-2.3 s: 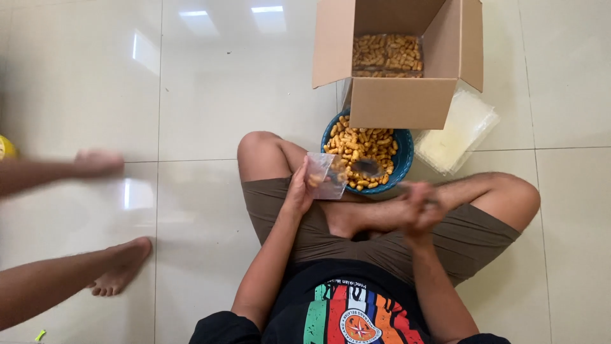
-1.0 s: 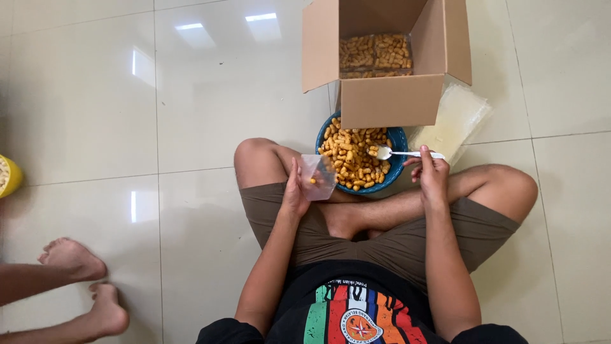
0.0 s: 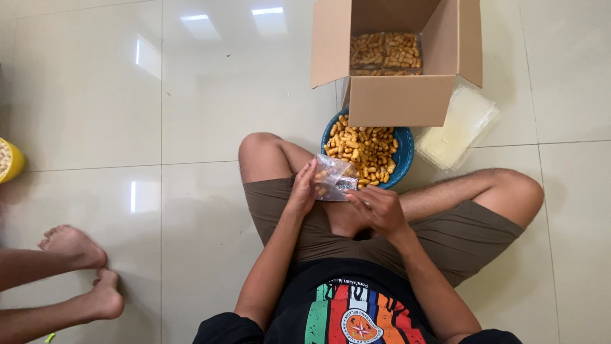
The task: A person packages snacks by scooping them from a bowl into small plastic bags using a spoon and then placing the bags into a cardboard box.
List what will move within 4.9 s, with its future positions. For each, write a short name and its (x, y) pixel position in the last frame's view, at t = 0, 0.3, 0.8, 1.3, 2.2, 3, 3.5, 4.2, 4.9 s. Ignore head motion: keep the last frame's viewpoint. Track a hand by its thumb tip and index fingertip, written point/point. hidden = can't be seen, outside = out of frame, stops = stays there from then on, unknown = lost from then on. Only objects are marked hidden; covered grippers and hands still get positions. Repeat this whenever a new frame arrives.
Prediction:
small clear plastic bag: (332, 178) (331, 175) (332, 180) (337, 176) (312, 178) (315, 176) (314, 176) (337, 170) (343, 170)
metal spoon: (359, 195) (355, 193) (359, 194) (360, 195) (404, 157) (402, 154) (401, 154) (395, 157) (366, 168)
left hand: (314, 159)/(318, 160) (312, 156)/(320, 159) (311, 156)/(320, 167) (320, 163)/(322, 163) (303, 153)/(312, 163) (304, 154)/(315, 165) (303, 154)/(314, 162) (317, 160)/(325, 159) (330, 173)/(331, 164)
right hand: (347, 195)/(343, 191) (347, 194)/(345, 188) (350, 200)/(347, 194) (354, 196)/(352, 192) (408, 150)/(409, 162) (416, 145)/(405, 168) (418, 146)/(407, 166) (415, 145)/(402, 159) (384, 170)/(372, 171)

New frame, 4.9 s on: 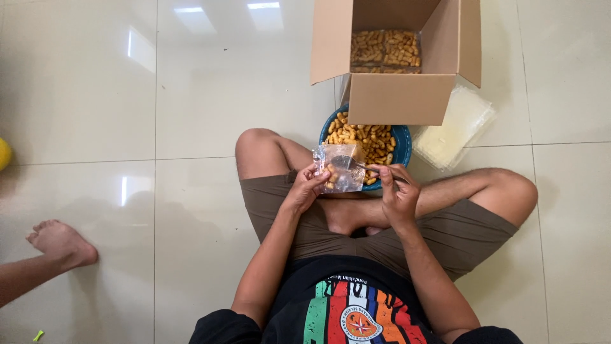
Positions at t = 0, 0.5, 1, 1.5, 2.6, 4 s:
small clear plastic bag: (340, 168) (332, 167) (323, 167) (322, 166) (323, 167) (330, 167)
metal spoon: (365, 166) (376, 166) (395, 148) (389, 157) (411, 154) (357, 177)
left hand: (327, 171)/(328, 162) (317, 161)/(323, 163) (308, 158)/(317, 160) (305, 158)/(315, 161) (305, 158)/(317, 159) (319, 164)/(321, 161)
right hand: (382, 168)/(370, 169) (399, 167)/(382, 176) (394, 152)/(395, 153) (386, 158)/(387, 159) (426, 146)/(413, 152) (364, 182)/(357, 180)

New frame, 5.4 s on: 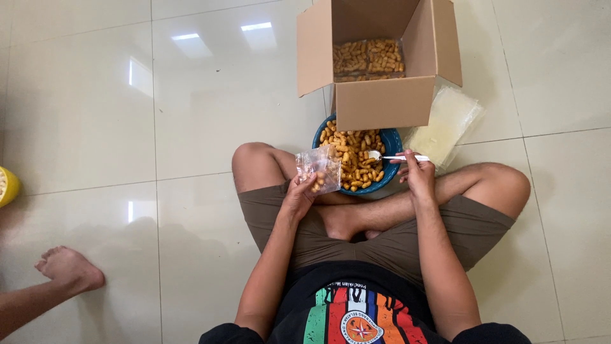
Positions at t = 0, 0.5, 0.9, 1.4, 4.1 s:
metal spoon: (395, 158) (396, 156) (341, 179) (346, 181) (378, 158)
left hand: (314, 172)/(313, 169) (305, 167)/(316, 167) (308, 166)/(317, 166) (308, 167)/(317, 169) (288, 159)/(312, 159)
right hand: (409, 150)/(398, 154) (413, 147)/(401, 153) (338, 179)/(335, 177) (351, 183)/(347, 183) unknown

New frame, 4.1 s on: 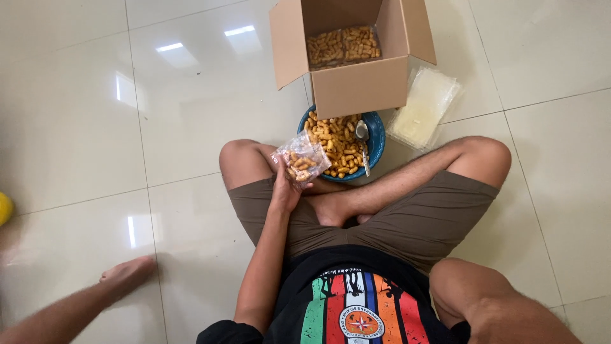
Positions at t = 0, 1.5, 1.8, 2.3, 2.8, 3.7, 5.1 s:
metal spoon: (365, 146) (372, 144) (379, 131) (378, 140) (383, 139) (331, 162) (368, 142)
left hand: (277, 154)/(301, 153) (302, 168)/(304, 158) (299, 167)/(304, 158) (298, 166)/(304, 158) (297, 164)/(304, 157) (292, 160)/(307, 157) (290, 161)/(300, 158)

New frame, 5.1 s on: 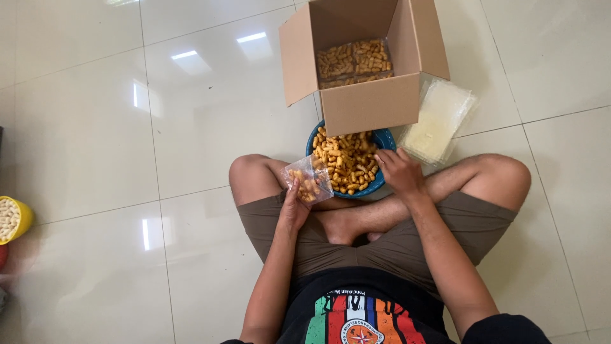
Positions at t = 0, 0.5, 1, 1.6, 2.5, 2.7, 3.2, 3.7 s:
metal spoon: (376, 156) (392, 145) (396, 146) (329, 185) (388, 150) (393, 149) (397, 149) (345, 169)
left hand: (295, 178)/(306, 173) (295, 177)/(305, 171) (297, 176)/(308, 172) (308, 176)/(311, 174) (299, 174)/(308, 172) stops
right hand: (379, 153)/(380, 152) (408, 137)/(403, 148) (415, 136)/(409, 146) (339, 188)/(335, 182) (399, 146)/(394, 152) (409, 141)/(401, 150) (416, 140)/(411, 151) (361, 168)/(359, 175)

